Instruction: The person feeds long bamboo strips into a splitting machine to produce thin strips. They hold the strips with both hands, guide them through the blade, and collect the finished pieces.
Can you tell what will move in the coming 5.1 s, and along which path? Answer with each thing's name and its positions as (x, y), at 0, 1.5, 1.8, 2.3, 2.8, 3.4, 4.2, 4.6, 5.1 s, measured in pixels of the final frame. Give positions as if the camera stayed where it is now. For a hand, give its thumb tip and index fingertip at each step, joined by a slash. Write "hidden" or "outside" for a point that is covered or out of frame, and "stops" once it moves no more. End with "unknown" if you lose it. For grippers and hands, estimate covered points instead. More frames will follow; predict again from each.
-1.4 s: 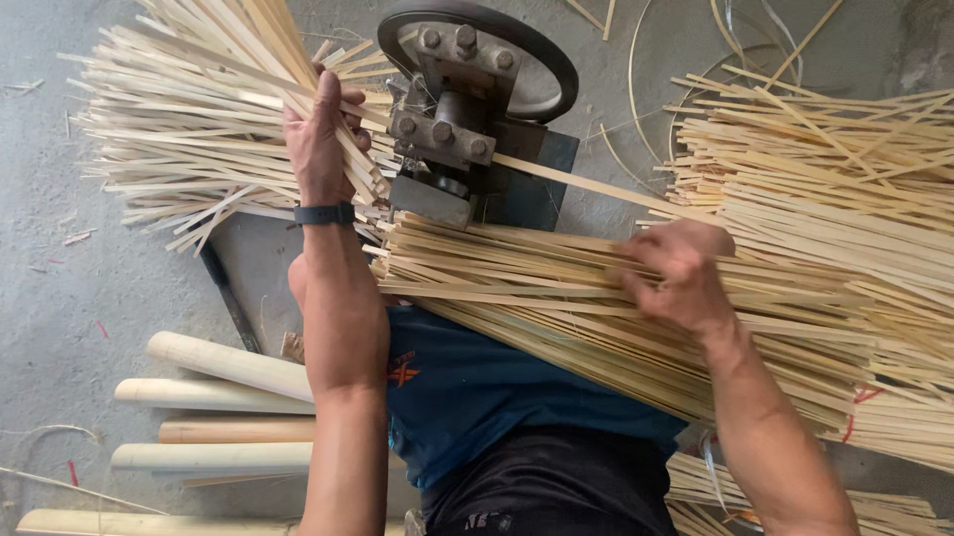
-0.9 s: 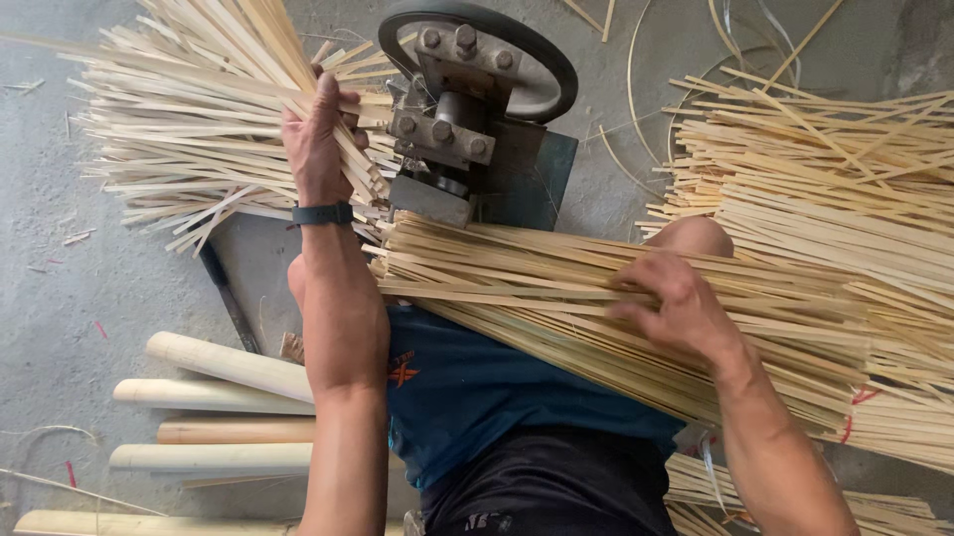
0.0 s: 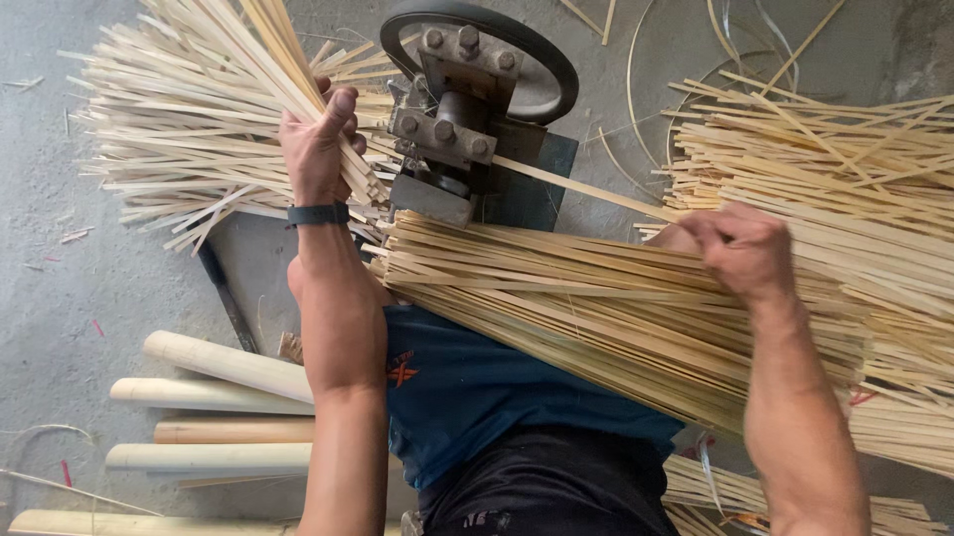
bunch of thin split bamboo strips: (286, 77) (259, 86) (291, 86) (270, 85) (254, 87) (275, 78) (285, 81) (292, 74) (282, 72)
flat bamboo strip: hidden (622, 201) (547, 174) (183, 71) hidden hidden hidden hidden hidden
flat bamboo strip: hidden hidden hidden (683, 242) (595, 191) (195, 52) hidden hidden hidden
flat bamboo strip: hidden hidden hidden hidden hidden hidden (683, 214) (589, 186) hidden
left hand: (343, 93)/(322, 78) (308, 88)/(292, 77) (335, 87)/(319, 72) (298, 80)/(307, 78) (288, 87)/(283, 78) (316, 78)/(309, 74) (346, 107)/(322, 83) (354, 97)/(329, 74) (325, 78)/(315, 59)
right hand: (686, 219)/(688, 216) (680, 216)/(680, 213) (615, 269)/(625, 255) (724, 241)/(721, 251) (639, 222)/(651, 200) (630, 272)/(632, 252) (742, 228)/(747, 238) (639, 234)/(640, 226) (635, 255)/(634, 253)

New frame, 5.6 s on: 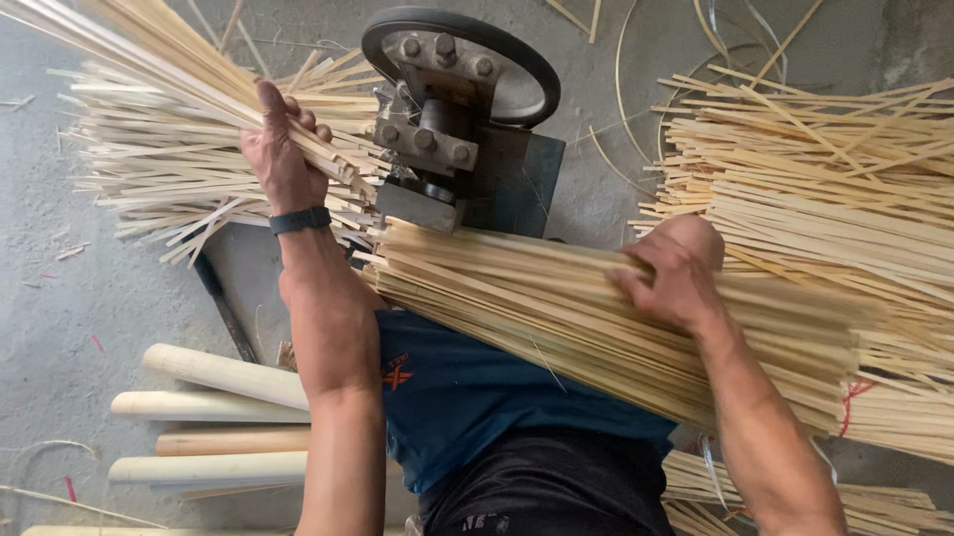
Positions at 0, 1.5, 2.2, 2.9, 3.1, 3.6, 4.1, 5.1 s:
bunch of thin split bamboo strips: (231, 97) (272, 83) (255, 74) (256, 79) (266, 87) (249, 81) (242, 88) (274, 92)
flat bamboo strip: hidden (631, 202) (154, 61) hidden hidden hidden hidden hidden
flat bamboo strip: hidden hidden hidden (588, 192) (509, 175) hidden hidden hidden
flat bamboo strip: hidden hidden hidden hidden hidden (610, 286) (656, 236) (211, 74)
left hand: (259, 89)/(279, 103) (337, 110)/(306, 85) (294, 89)/(290, 73) (305, 92)/(290, 79) (314, 92)/(294, 75) (270, 83)/(285, 76) (283, 96)/(285, 90) (317, 95)/(300, 76)
right hand: (615, 274)/(624, 254) (688, 190)/(715, 232) (630, 265)/(625, 262) (596, 232)/(605, 222) (568, 314)/(580, 298) (624, 294)/(634, 275) (676, 250)/(672, 239) (596, 306)/(600, 290)

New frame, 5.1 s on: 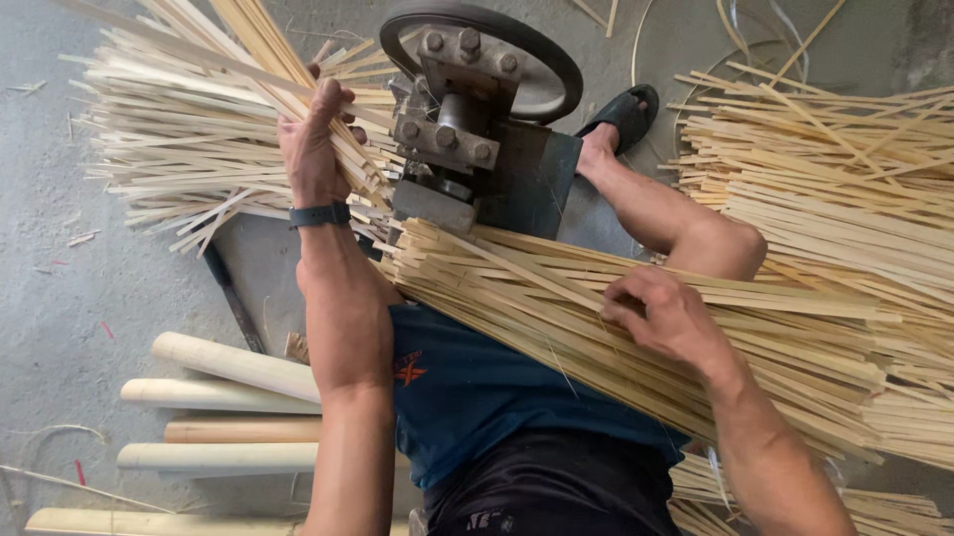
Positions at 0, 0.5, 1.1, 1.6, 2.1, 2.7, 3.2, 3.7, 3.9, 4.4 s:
bunch of thin split bamboo strips: (288, 82) (239, 86) (278, 87) (261, 85) (231, 88) (279, 80) (276, 63) outside (815, 74) (950, 189)
flat bamboo strip: (596, 305) (677, 239) (601, 192) hidden hidden hidden hidden hidden hidden hidden
flat bamboo strip: hidden hidden hidden (614, 307) (663, 265) (598, 191) (157, 35) hidden hidden hidden
left hand: (331, 87)/(314, 66) (274, 81)/(293, 81) (329, 91)/(303, 67) (286, 85)/(297, 73) (264, 91)/(274, 83) (337, 96)/(305, 71) (318, 88)/(319, 84) (439, 52)/(431, 48) (707, 210)/(715, 141) (756, 232)/(797, 155)
right hand: (609, 309)/(613, 292) (704, 242)/(698, 235) (637, 206)/(642, 195) (617, 297)/(621, 291) (678, 281)/(678, 268) (637, 206)/(641, 186) (617, 232)/(621, 225) (649, 204)/(656, 108) (841, 126)/(808, 57) (921, 169)/(892, 171)

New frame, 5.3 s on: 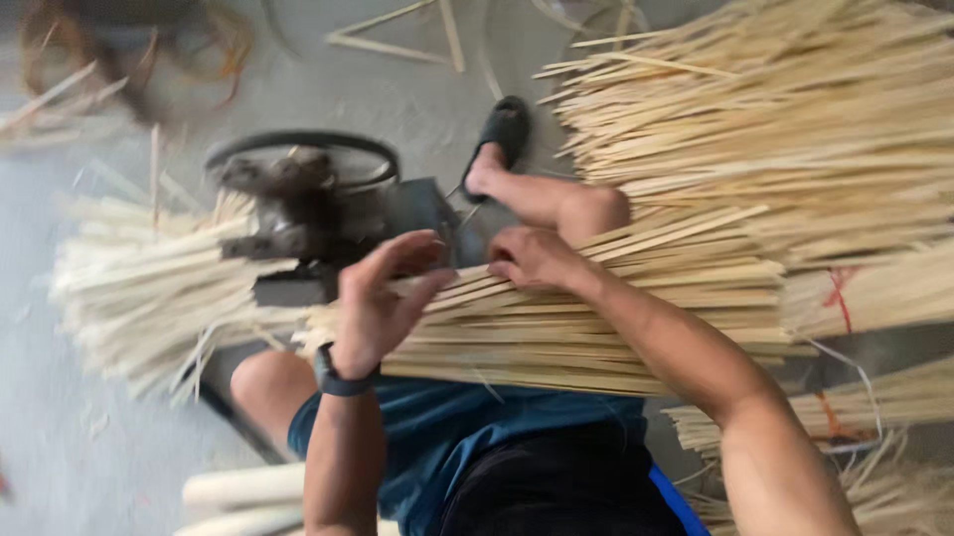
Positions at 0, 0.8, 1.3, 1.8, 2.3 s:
flat bamboo strip: hidden (516, 273) (534, 201) (372, 241) (116, 272)
left hand: (443, 277)/(426, 237) (159, 257)/(167, 257) (177, 251)/(187, 249) (179, 249)/(187, 232) (163, 257)/(169, 238)
right hand: (496, 271)/(492, 257) (506, 276)/(502, 258) (552, 207)/(549, 195) (448, 265)/(445, 257) (520, 224)/(529, 222)

